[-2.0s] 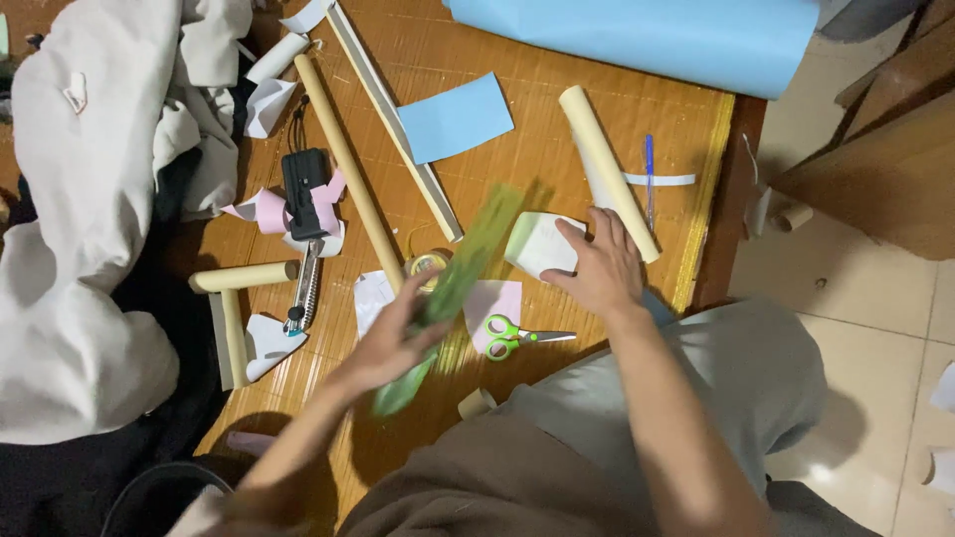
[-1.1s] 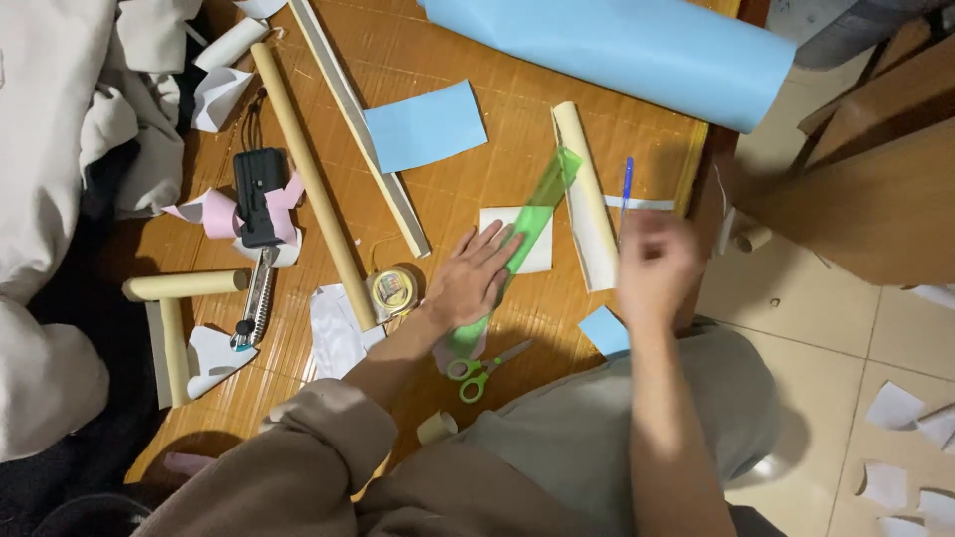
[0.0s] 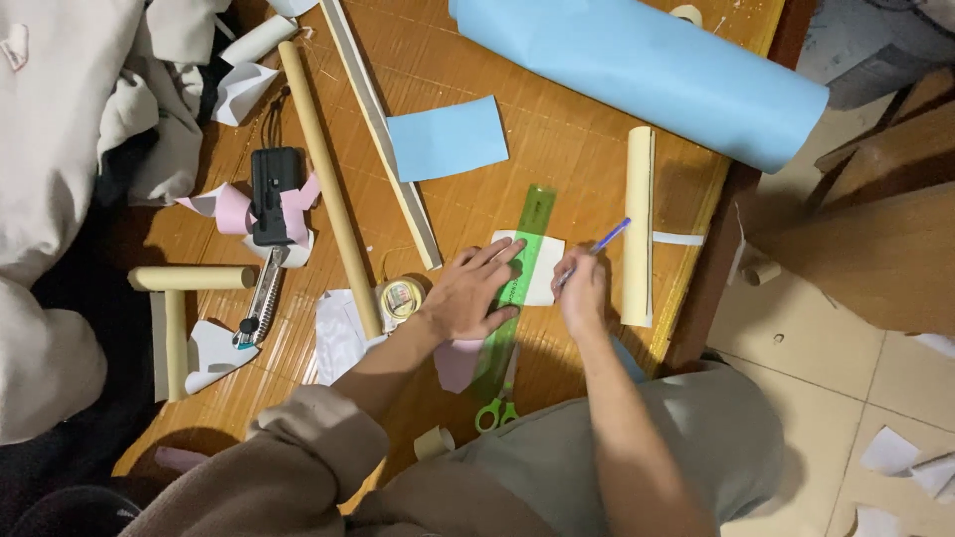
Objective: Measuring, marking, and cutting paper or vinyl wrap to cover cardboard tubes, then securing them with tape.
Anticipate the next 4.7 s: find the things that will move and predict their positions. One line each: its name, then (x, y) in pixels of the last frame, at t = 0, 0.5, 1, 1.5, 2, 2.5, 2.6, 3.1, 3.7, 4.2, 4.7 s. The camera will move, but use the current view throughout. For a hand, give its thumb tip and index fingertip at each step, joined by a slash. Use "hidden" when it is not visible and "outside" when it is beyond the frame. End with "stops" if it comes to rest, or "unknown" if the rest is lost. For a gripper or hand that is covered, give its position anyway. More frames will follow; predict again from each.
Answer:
green transparent ruler: (513, 291) (507, 298) (501, 296) (497, 296) stops
blue ballpoint pen: (594, 251) (580, 249) (588, 262) (586, 259) (581, 255) (580, 253) (580, 253) (581, 251) (578, 250) (570, 257) (564, 258)
left hand: (518, 313)/(509, 281) (510, 329)/(524, 264) (511, 335)/(506, 271) (509, 336)/(499, 273) (502, 338)/(497, 278) (507, 329)/(509, 262) (506, 327)/(510, 259) (506, 328)/(511, 261) (504, 329)/(512, 260) (502, 327)/(505, 264) (501, 325)/(508, 257)
right hand: (576, 246)/(562, 268) (551, 249)/(545, 265) (535, 275)/(542, 269) (541, 264)/(545, 251) (538, 258)/(548, 244) (536, 251)/(544, 238) (537, 249)/(546, 238) (540, 249)/(548, 238) (536, 249)/(544, 237) (535, 249)/(540, 238) (533, 250)/(537, 241)

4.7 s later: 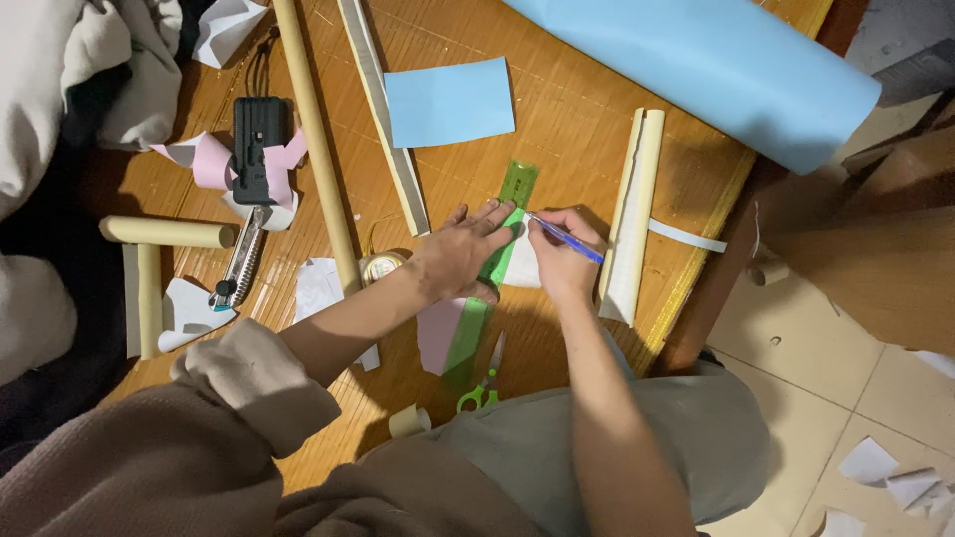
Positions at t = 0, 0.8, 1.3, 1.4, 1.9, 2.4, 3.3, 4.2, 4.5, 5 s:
green transparent ruler: (489, 272) (488, 266) (490, 269) (489, 271) (493, 266) (485, 285) (408, 249) (436, 280) (465, 305) (490, 310)
small white-backed piece of wrap: (519, 252) (516, 244) (521, 242) (520, 245) (524, 242) (526, 256) (433, 283) (466, 292) (507, 273) (517, 290)
blue ballpoint pen: (566, 237) (559, 247) (562, 252) (605, 231) (601, 198) (588, 240) stops
left hand: (495, 304)/(507, 233) (494, 299)/(506, 228) (497, 298)/(506, 227) (497, 300)/(506, 230) (498, 299)/(513, 223) (488, 301)/(499, 241) (437, 273)/(436, 251) (436, 314)/(454, 271) (481, 324)/(492, 259) (487, 340)/(509, 275)
right hand: (533, 228)/(538, 218) (526, 244)/(529, 233) (528, 253)/(528, 248) (551, 238)/(548, 233) (567, 223)/(587, 204) (579, 265)/(580, 242) outside unknown

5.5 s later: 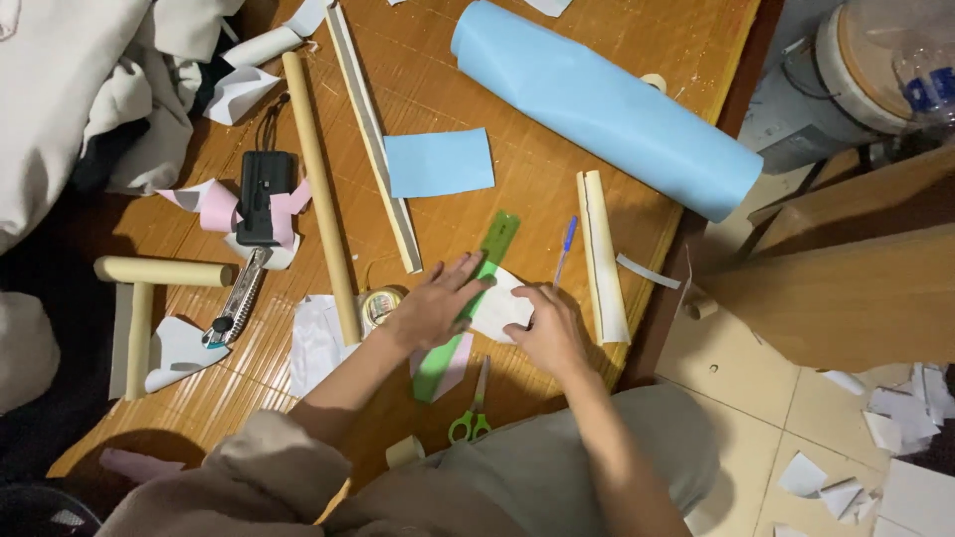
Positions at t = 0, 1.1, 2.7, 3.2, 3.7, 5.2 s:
green transparent ruler: (466, 306) (442, 281) stops
small white-backed piece of wrap: (500, 304) (536, 328) hidden hidden (584, 454) (612, 449)
green-handled scissors: (476, 407) (476, 407) (476, 407) (476, 407) (476, 407) (445, 370)
left hand: (468, 325)/(489, 285) (524, 374)/(520, 322) unknown
right hand: (510, 331)/(515, 292) (538, 365)/(569, 319) outside outside (925, 475)/outside (600, 504)/(640, 474)

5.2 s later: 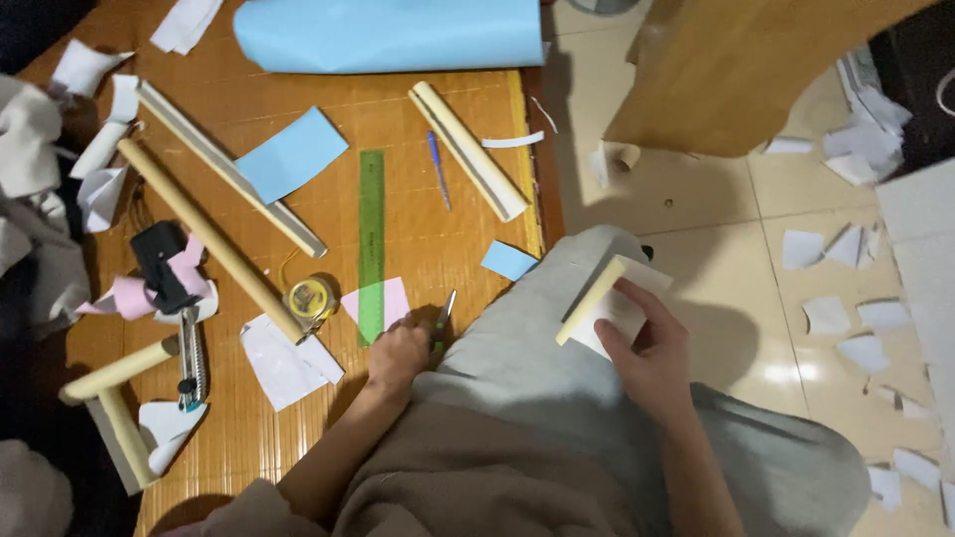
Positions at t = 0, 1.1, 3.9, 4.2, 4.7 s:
small white-backed piece of wrap: (613, 306) (593, 305) (628, 310) (673, 317) (778, 332)
green-handled scissors: (442, 324) (450, 323) (599, 303) (655, 212) (831, 306)
left hand: (432, 345)/(420, 333) (414, 317)/(420, 302) (586, 330)/(589, 313) (633, 262)/(626, 254) (730, 337)/(726, 331)
right hand: (597, 334)/(617, 292) (577, 332)/(607, 272) outside (670, 292)/(727, 227) (783, 394)/(825, 348)

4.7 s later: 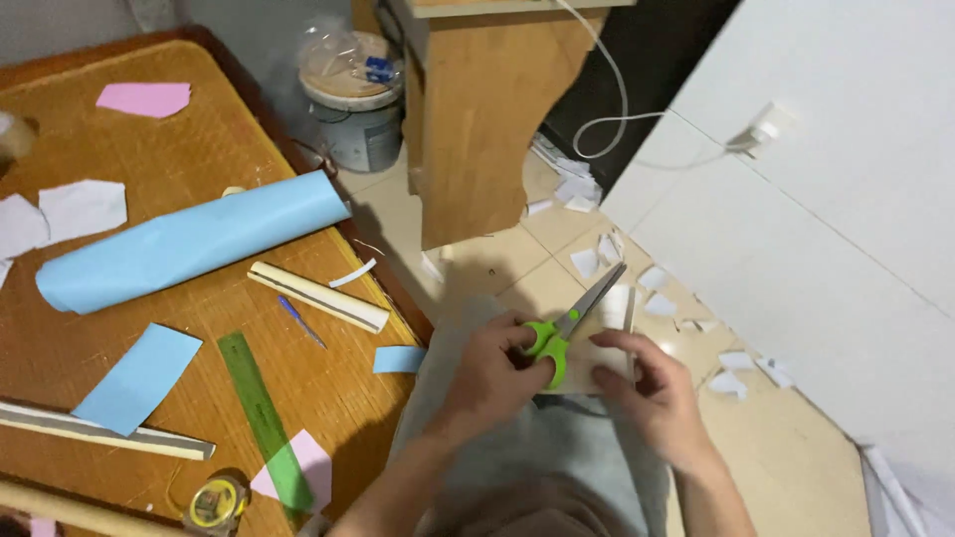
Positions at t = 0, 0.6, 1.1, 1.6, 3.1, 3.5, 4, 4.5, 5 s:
small white-backed piece of wrap: (600, 343) (641, 426) (605, 439) (576, 429) (595, 433) (598, 431) (599, 429) (604, 431) (603, 420)
green-handled scissors: (567, 322) (663, 410) (533, 398) (498, 414) (505, 399) (506, 399) (505, 399) (502, 403) (497, 397)
left hand: (547, 366)/(544, 363) (642, 465)/(638, 467) (499, 430)/(501, 416) (464, 441)/(453, 427) (468, 420)/(442, 417) (466, 421)/(443, 418) (465, 415)/(443, 415) (462, 420)/(454, 411) (461, 414)/(450, 401)
right hand: (599, 381)/(597, 342) (665, 499)/(694, 407) (647, 459)/(638, 413) (563, 433)/(581, 381) (554, 430)/(573, 374) (553, 431)/(573, 371) (552, 432)/(576, 370) (550, 429)/(583, 364) (546, 424)/(579, 352)

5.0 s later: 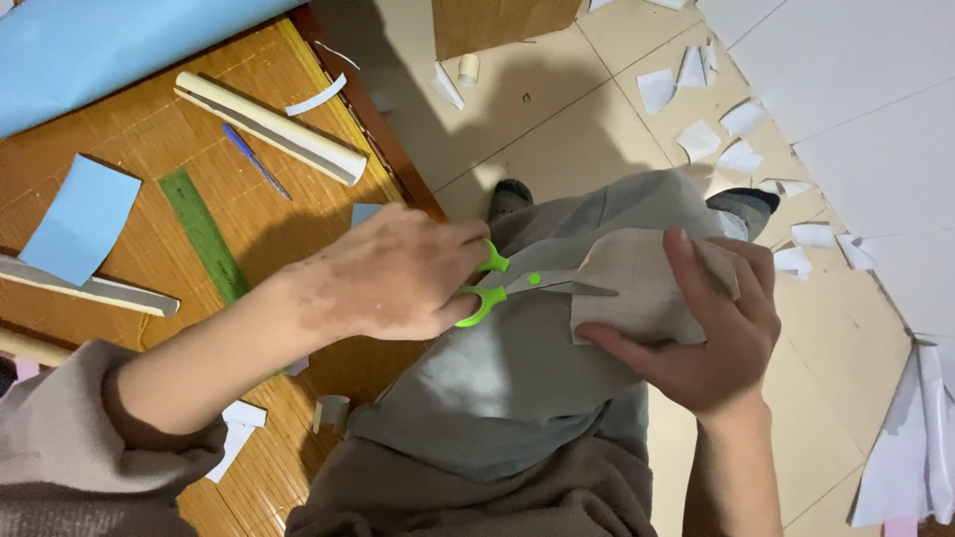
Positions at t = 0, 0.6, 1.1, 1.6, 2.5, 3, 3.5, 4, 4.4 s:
small white-backed piece of wrap: (648, 288) (641, 273) (644, 274) (643, 272) (646, 259) (562, 196) (523, 186) stops
green-handled scissors: (525, 280) (518, 278) (518, 278) (516, 275) (514, 261) (423, 195) (393, 193) stops
left hand: (473, 297)/(458, 277) (466, 298)/(448, 279) (470, 293)/(443, 285) (462, 284)/(435, 289) (457, 269)/(431, 273) (351, 211)/(338, 186) (301, 205)/(273, 203) (299, 189)/(271, 193) (290, 193)/(266, 204)
right hand: (587, 317)/(667, 235) (579, 311)/(661, 209) (581, 311)/(668, 208) (578, 313)/(665, 208) (653, 308)/(652, 243) (580, 260)/(553, 170) (540, 249)/(518, 138) stops

